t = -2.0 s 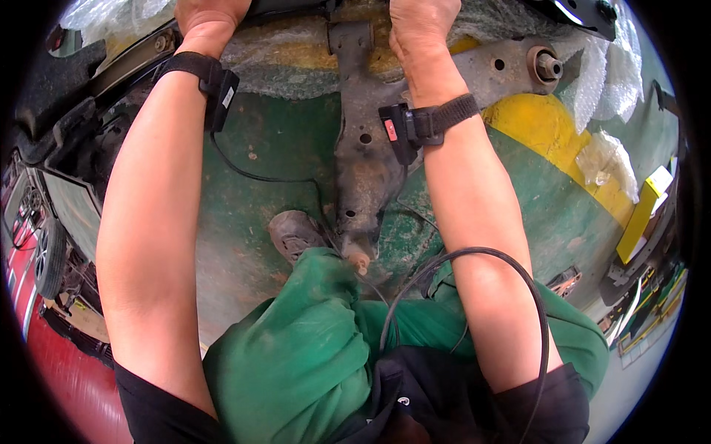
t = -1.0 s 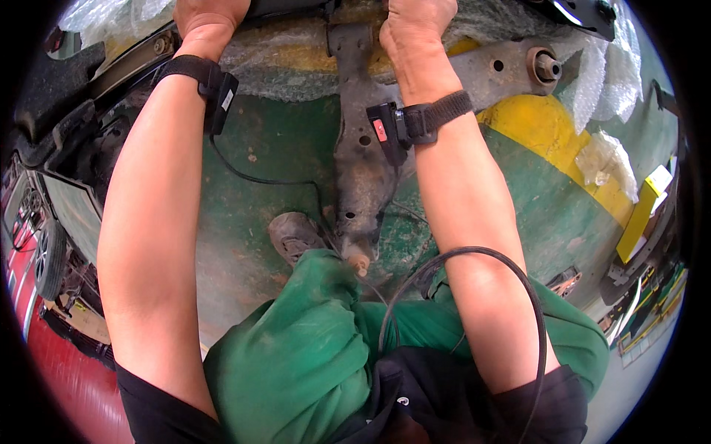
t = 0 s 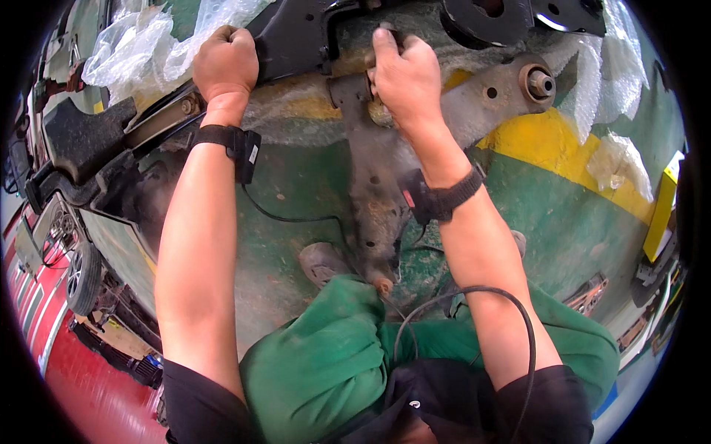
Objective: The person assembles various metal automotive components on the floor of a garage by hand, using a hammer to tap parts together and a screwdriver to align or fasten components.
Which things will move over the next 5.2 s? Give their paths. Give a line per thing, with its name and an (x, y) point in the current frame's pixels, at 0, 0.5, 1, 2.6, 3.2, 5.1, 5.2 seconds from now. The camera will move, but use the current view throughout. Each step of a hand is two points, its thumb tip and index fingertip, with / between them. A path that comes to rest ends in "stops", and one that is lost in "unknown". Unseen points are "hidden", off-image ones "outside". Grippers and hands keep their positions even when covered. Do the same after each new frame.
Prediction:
steel hex bolt: (386, 27) (383, 10) (387, 17) outside outside hidden hidden
long bolt with dark threaded tip: hidden hidden hidden outside outside (397, 19) (398, 19)
left hand: (237, 32)/(240, 33) (238, 33)/(242, 34) (239, 32)/(240, 32) (279, 27)/(281, 34) (288, 39)/(283, 28) (239, 36)/(243, 36) (237, 29)/(243, 33)
right hand: (376, 28)/(374, 49) (368, 12)/(380, 37) (380, 18)/(376, 38) outside outside (383, 48)/(396, 85) (381, 28)/(385, 65)

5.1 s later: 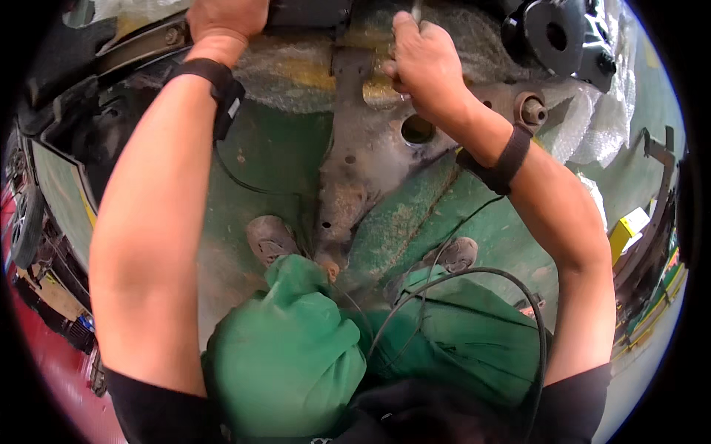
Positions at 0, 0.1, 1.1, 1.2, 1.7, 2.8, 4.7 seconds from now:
long bolt with dark threaded tip: (417, 11) (416, 12) (408, 30) (407, 32) (411, 27) hidden (517, 178)
right hand: (394, 33)/(393, 72) (399, 14)/(388, 50) (395, 23)/(386, 53) (387, 37)/(385, 65) (378, 34)/(386, 57) (368, 37)/(377, 45) (523, 180)/(525, 175)

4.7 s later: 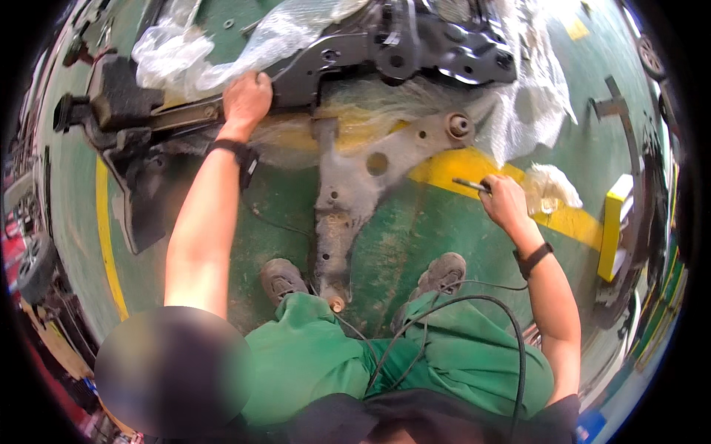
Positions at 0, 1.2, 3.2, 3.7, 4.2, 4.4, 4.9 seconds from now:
rusty grey control arm: (353, 182) (353, 180) (356, 152) (361, 151) (356, 137) (354, 132) (351, 124)
left hand: (263, 75)/(257, 76) (346, 219)/(314, 200) (324, 203)/(328, 201) (329, 202)/(333, 202) (325, 183)/(322, 184) (321, 173)/(320, 178) (314, 162)/(316, 168)
right hand: (484, 189)/(485, 186) (381, 172)/(387, 180) (381, 137)/(393, 166) (383, 139)/(394, 164) (384, 120)/(395, 148) (382, 114)/(394, 144) (380, 110)/(395, 138)

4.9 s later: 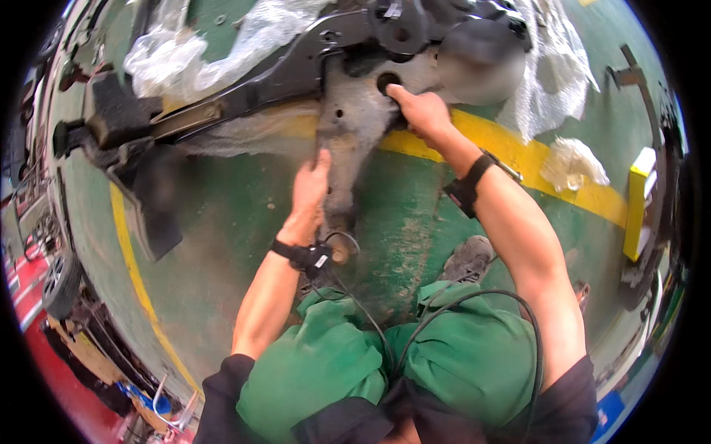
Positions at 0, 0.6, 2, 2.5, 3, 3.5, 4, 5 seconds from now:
left hand: (325, 149)/(330, 155) (321, 141)/(332, 148) (306, 147)/(321, 158) (311, 151)/(326, 164) (313, 146)/(332, 155) (316, 137)/(324, 160) (325, 137)/(332, 162) (317, 133)/(322, 160)
right hand: (389, 88)/(409, 116) (386, 84)/(408, 118) (486, 91)/(508, 49) (469, 82)/(482, 63) (501, 67)/(504, 59) (480, 38)/(481, 32) (482, 40)/(482, 30) (487, 50)/(485, 14)

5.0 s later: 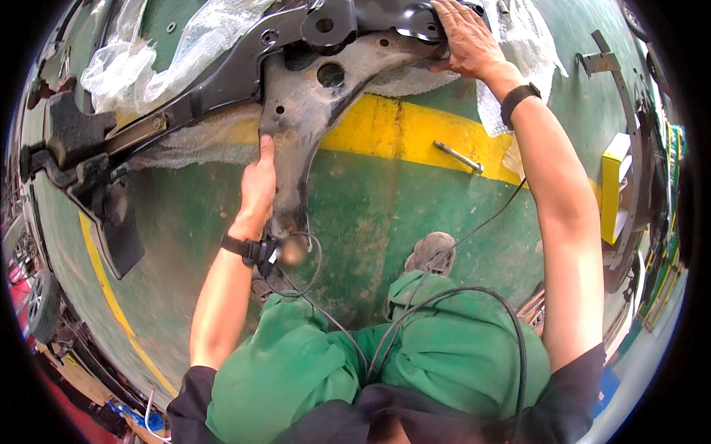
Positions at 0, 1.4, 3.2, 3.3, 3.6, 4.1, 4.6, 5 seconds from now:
rusty grey control arm: (303, 103) (287, 108) stops
steel hex bolt: hidden (193, 22) (193, 22) (198, 26) (205, 26) outside outside outside
left hand: (265, 137)/(274, 163) (184, 83)/(176, 80) (208, 100)/(204, 108) (208, 100)/(205, 108) (207, 102)/(203, 113) (207, 99)/(203, 112) (211, 88)/(202, 99) (191, 36)/(205, 19)
right hand: (444, 40)/(440, 2) (450, 61)/(441, 5) (208, 18)/(204, 10) (214, 29)/(208, 21) (228, 22)/(223, 19) outside outside outside

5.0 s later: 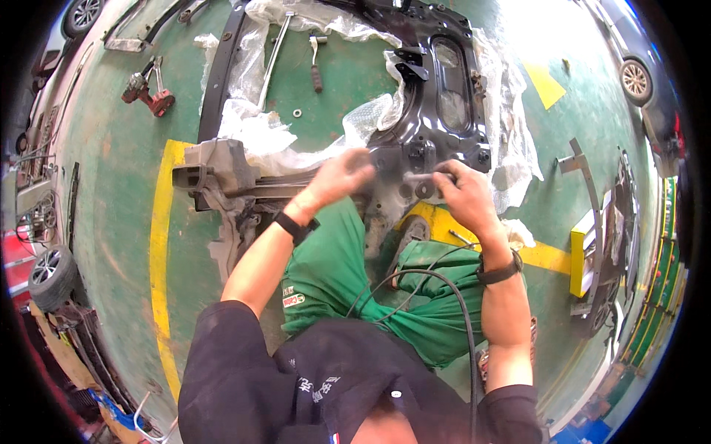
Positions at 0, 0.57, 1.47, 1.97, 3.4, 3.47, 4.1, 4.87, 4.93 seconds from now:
rusty grey control arm: (387, 202) (387, 202) (387, 202) (387, 202) (387, 202) (387, 202) (387, 202) (397, 218) (396, 218)
steel hex bolt: (420, 178) (405, 173) (318, 155) hidden (374, 33) (374, 36) (373, 145) (336, 167) (336, 168)
left hand: (366, 169)/(362, 152) (389, 181)/(390, 172) (300, 156)/(304, 154) (267, 72)/(264, 74) (360, 44)/(363, 43) (362, 50)/(365, 49) (358, 151)/(361, 151) (326, 175)/(329, 171) (326, 176)/(328, 171)
right hand: (438, 175)/(437, 171) (418, 172)/(415, 167) (366, 112)/(373, 114) (351, 134)/(357, 133) (348, 176)/(360, 171) (353, 166)/(364, 163) (343, 195)/(354, 190) (386, 230)/(403, 226) (387, 228)/(401, 221)

